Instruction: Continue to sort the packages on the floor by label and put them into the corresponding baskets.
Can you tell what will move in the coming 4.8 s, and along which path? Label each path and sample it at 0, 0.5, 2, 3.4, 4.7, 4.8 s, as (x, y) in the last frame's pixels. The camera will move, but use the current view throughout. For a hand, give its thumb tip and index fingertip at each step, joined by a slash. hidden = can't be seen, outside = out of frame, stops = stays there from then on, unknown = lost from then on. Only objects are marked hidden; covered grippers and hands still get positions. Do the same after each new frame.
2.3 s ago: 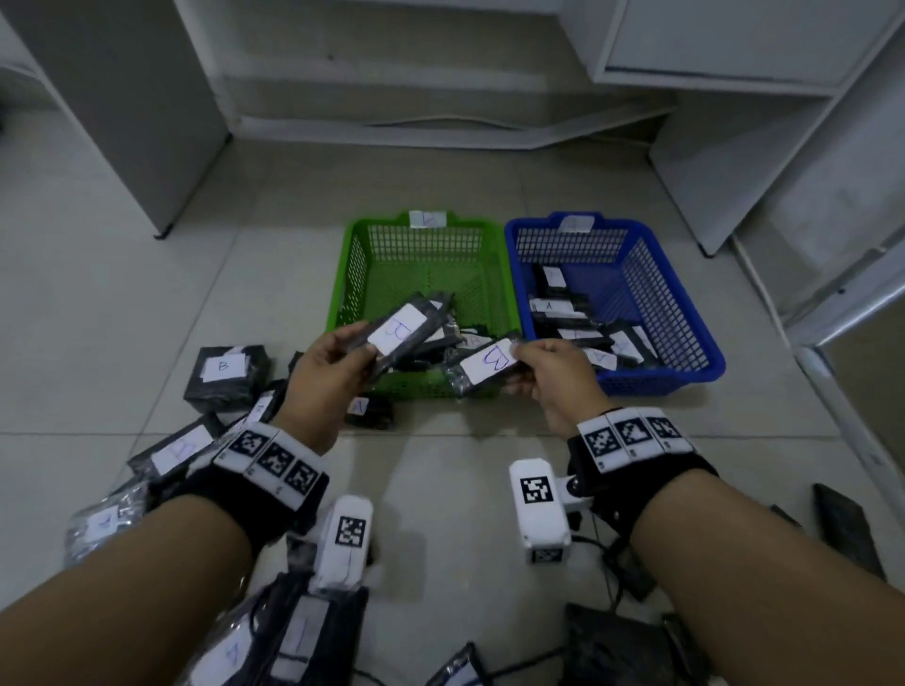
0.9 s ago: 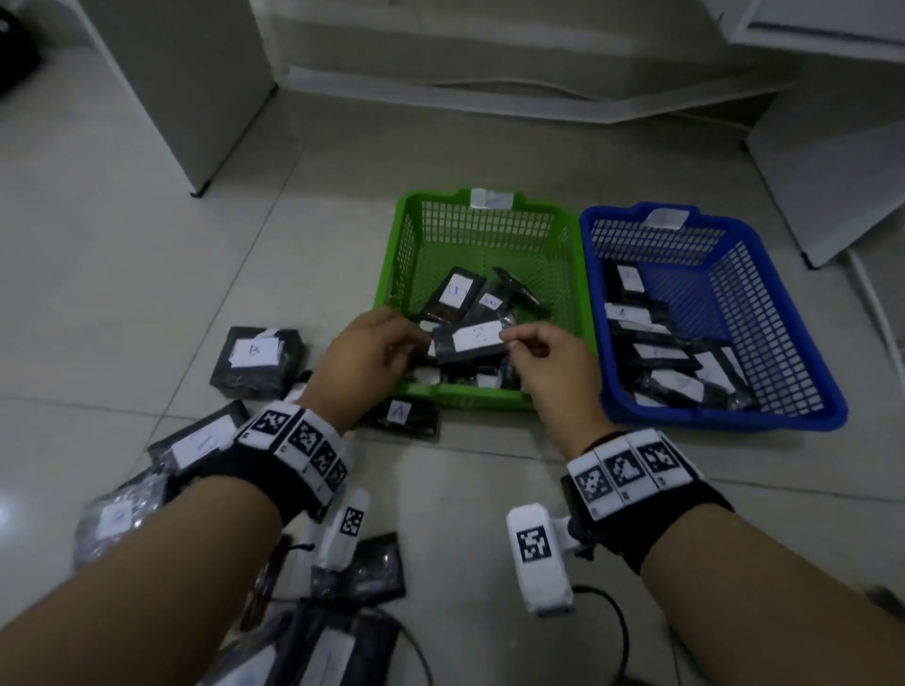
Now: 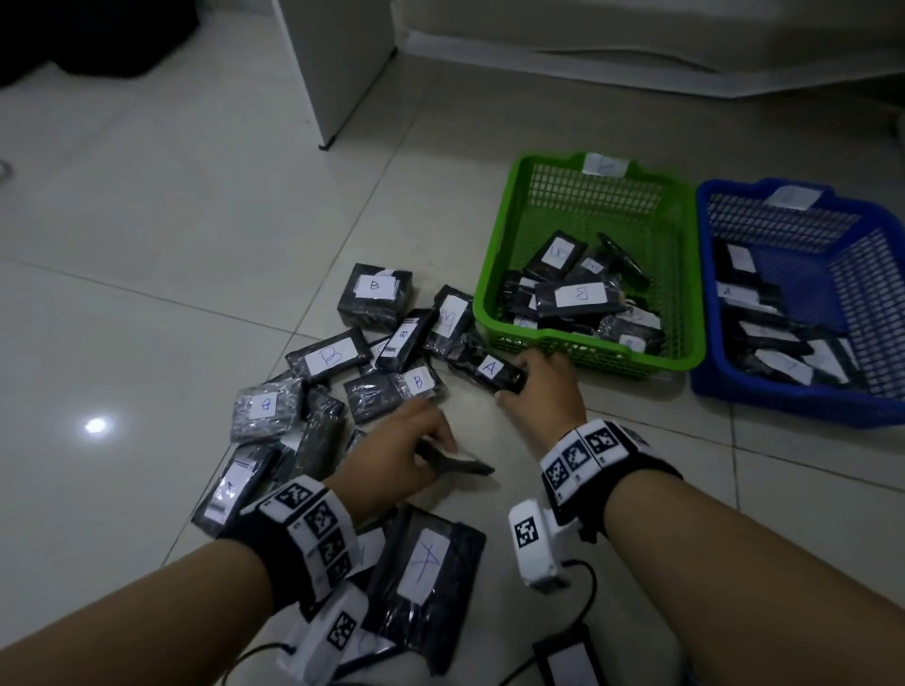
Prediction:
flat black package with white label: (454, 458) (474, 347) (656, 336) (643, 336) stops
small black package labeled A: (493, 369) (535, 374) (794, 357) hidden hidden hidden
black packet labeled A: hidden hidden outside (601, 589) (708, 484) (703, 476)
black packet with pink letter A: hidden hidden outside outside (822, 513) (819, 507)
left hand: (442, 475)/(453, 454) (482, 384)/(473, 339) (650, 343)/(665, 324) (604, 574)/(589, 560) (700, 476)/(671, 455) (694, 470)/(666, 450)
right hand: (502, 397)/(517, 370) (557, 393)/(571, 369) (834, 365)/(820, 335) (768, 591)/(738, 574) (880, 568)/(895, 553) (871, 560)/(903, 546)

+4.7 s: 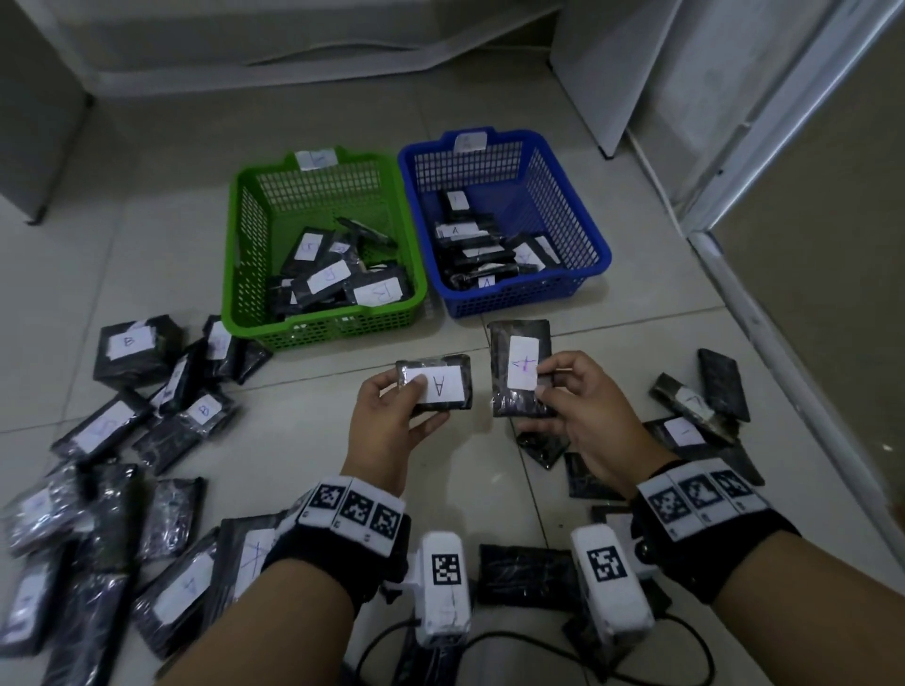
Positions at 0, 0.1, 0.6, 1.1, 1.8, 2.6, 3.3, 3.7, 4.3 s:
black packet labeled A: (436, 383) (429, 380) (429, 326) (480, 254) (502, 257) stops
black packet with pink letter A: (520, 368) (519, 364) (520, 290) (537, 230) (547, 243) stops
slim black packet labeled A: hidden hidden hidden hidden hidden (552, 423) (519, 382) (472, 336) (484, 217)
shiny black packet labeled A: hidden hidden hidden hidden hidden (595, 478) (591, 400) (563, 312) (538, 202)
left hand: (418, 380)/(407, 374) (412, 378)/(402, 373) (419, 330)/(406, 308) (471, 260)/(460, 244) (494, 275)/(484, 254) (552, 435)/(548, 414) (505, 388)/(517, 388) (460, 356)/(454, 336) (478, 229)/(481, 222)
right hand: (539, 387)/(543, 373) (535, 385)/(548, 366) (539, 298)/(534, 287) (558, 238)/(548, 234) (590, 269)/(577, 259) (608, 501)/(601, 457) (609, 398)/(597, 401) (575, 325)/(562, 315) (560, 213)/(566, 204)

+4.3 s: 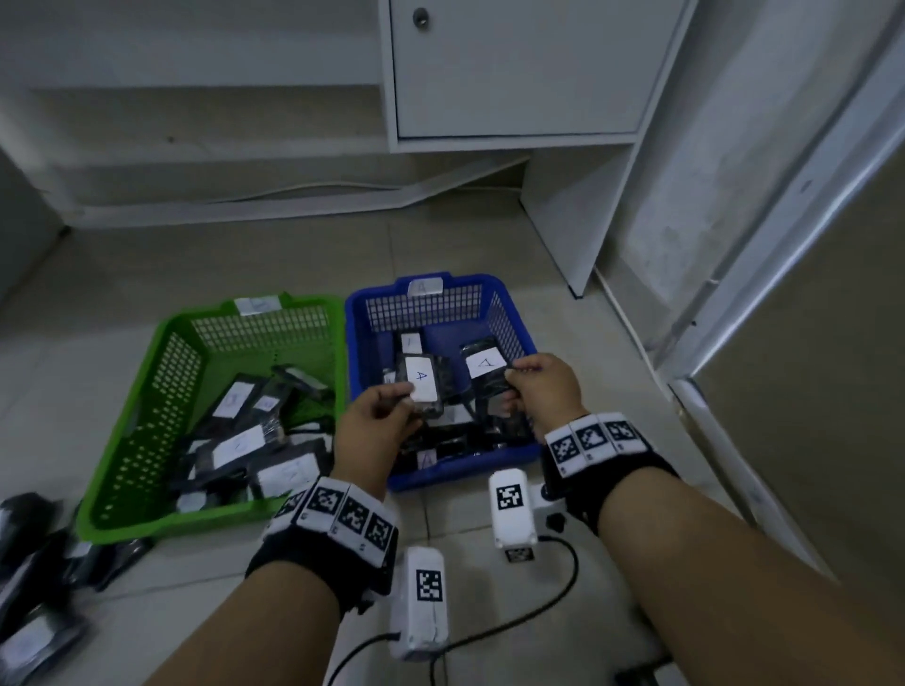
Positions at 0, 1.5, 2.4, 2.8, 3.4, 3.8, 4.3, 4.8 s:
shiny black packet labeled A: (485, 364) (471, 342) stops
long black packet labeled A: hidden hidden outside (538, 622) (431, 414) (420, 385) stops
narrow olive-black package labeled A: hidden hidden (675, 624) (602, 574) (506, 387) (492, 381) stops
left hand: (407, 402)/(411, 393) (440, 488)/(438, 442) outside/(628, 679) (519, 604)/(505, 584) (388, 427)/(379, 388) (392, 399)/(386, 380) (473, 461)/(485, 449) (612, 610)/(639, 612)
right hand: (510, 377)/(514, 371) (540, 401)/(529, 388) (708, 680)/(701, 641) (607, 620)/(619, 573) (526, 396)/(524, 386) (508, 391)/(506, 383) (623, 479)/(610, 461) (699, 622)/(702, 579)

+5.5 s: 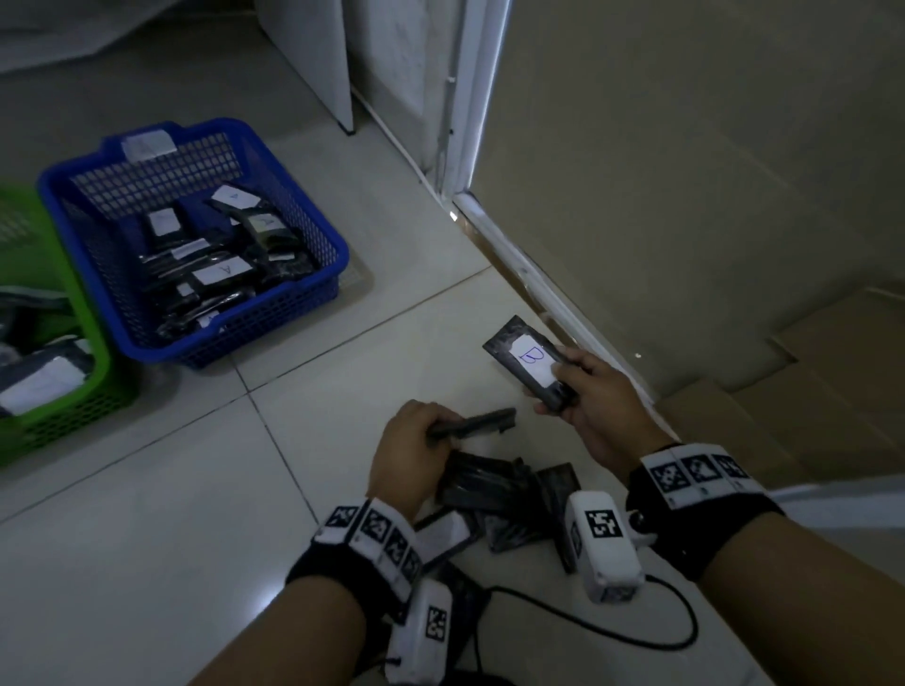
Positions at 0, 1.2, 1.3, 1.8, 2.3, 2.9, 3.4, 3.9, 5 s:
slim black packet labeled B: (530, 361) outside outside outside outside outside stops
wide black packet labeled B: (474, 423) outside outside outside outside outside (10, 395) stops
large black package labeled A: hidden hidden hidden hidden hidden hidden outside outside (104, 328)
left hand: (440, 445)/(458, 429) outside outside outside outside outside outside outside outside
right hand: (551, 368)/(542, 354) (50, 334)/(47, 318) (37, 325)/(27, 309) outside outside outside outside outside (136, 299)/(125, 300)

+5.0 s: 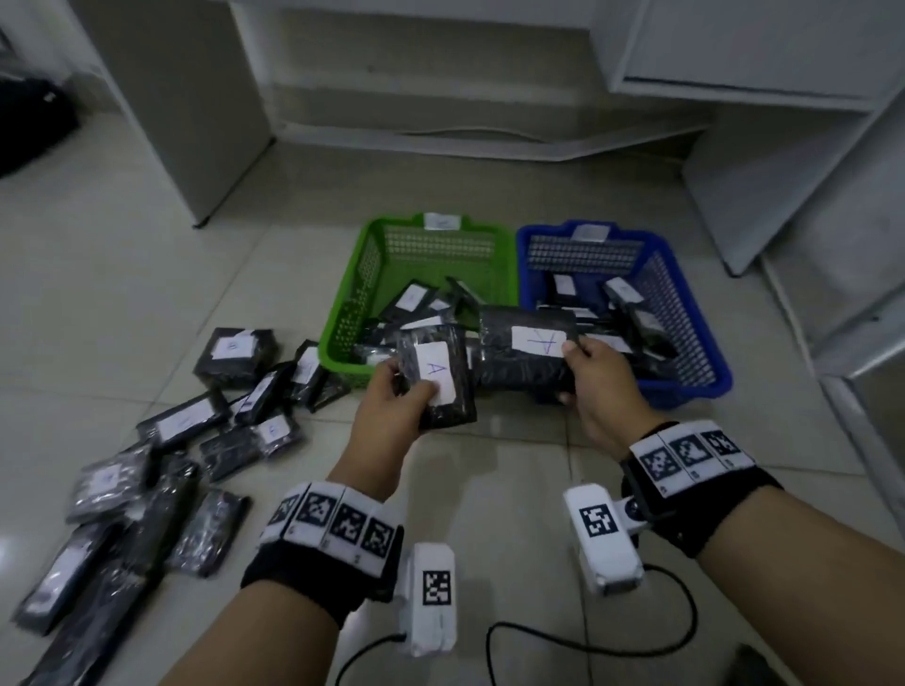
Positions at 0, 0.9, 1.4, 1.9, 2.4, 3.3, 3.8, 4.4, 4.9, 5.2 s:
large black package labeled A: (527, 347) (592, 303) (583, 303) (583, 303) hidden hidden hidden hidden hidden hidden
thick black package labeled A: (436, 373) (560, 316) (599, 327) stops
small black packet labeled B: hidden hidden hidden outside outside (632, 489) (533, 349) (468, 306) (451, 360) (451, 360)
glossy black package labeled A: hidden hidden hidden outside outside (710, 527) (606, 362) (551, 325) stops
left hand: (439, 382)/(432, 362) (547, 334)/(532, 305) (559, 401)/(566, 386) (612, 488)/(629, 481) outside (616, 508)/(615, 475) (508, 358)/(489, 349) (456, 318)/(436, 305) (428, 375)/(435, 361) (377, 624)/(382, 612)
right hand: (572, 341)/(558, 337) (609, 309)/(599, 316) (625, 338)/(626, 336) (760, 515)/(746, 502) outside (725, 551)/(699, 532) (623, 372)/(619, 356) (578, 351)/(572, 348) (518, 408)/(510, 406) (445, 600)/(432, 596)

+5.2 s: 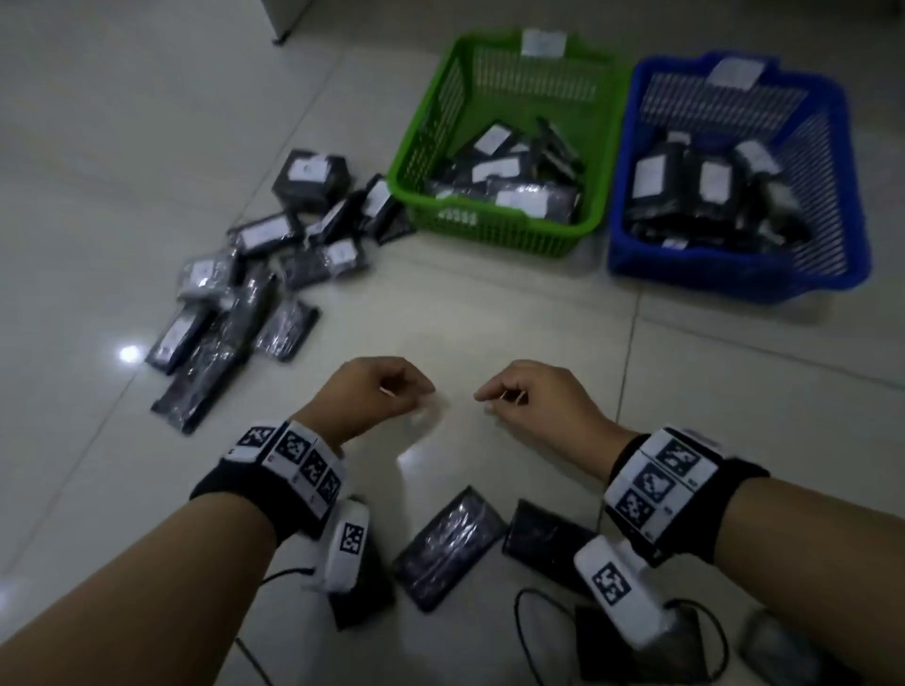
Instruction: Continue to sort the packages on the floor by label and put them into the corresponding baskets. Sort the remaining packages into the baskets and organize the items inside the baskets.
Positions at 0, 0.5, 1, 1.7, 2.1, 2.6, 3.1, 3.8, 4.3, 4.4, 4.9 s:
long black packet labeled B: (363, 587) (346, 569) (408, 345) (481, 193) (500, 137) (471, 165) stops
shiny wrapped package labeled B: (448, 547) (452, 537) (498, 334) (561, 189) (592, 178) (540, 182) (528, 185) stops
thin black packet labeled A: (549, 543) (549, 543) (549, 543) (549, 543) (549, 543) (549, 543) (549, 543) (703, 500) (691, 315) (676, 274) (590, 189)
flat black packet labeled B: hidden hidden hidden hidden hidden hidden (838, 658) (849, 592) (811, 391) (792, 349) (677, 216)
left hand: (423, 414)/(429, 405) (336, 556)/(362, 518) (409, 358)/(399, 340) (463, 218)/(479, 193) (491, 164)/(474, 123) (466, 171)/(473, 156) (670, 426)/(689, 426) (709, 517)/(721, 499) (690, 321)/(718, 306) (654, 295)/(686, 270) (565, 207)/(571, 180)
right hand: (486, 411)/(474, 406) (484, 540)/(448, 493) (524, 309)/(517, 325) (590, 177)/(578, 187) (626, 164)/(632, 168) (597, 193)/(587, 161) (786, 465)/(765, 454) (798, 594)/(806, 529) (849, 399)/(845, 366) (824, 350)/(818, 327) (713, 221)/(696, 210)

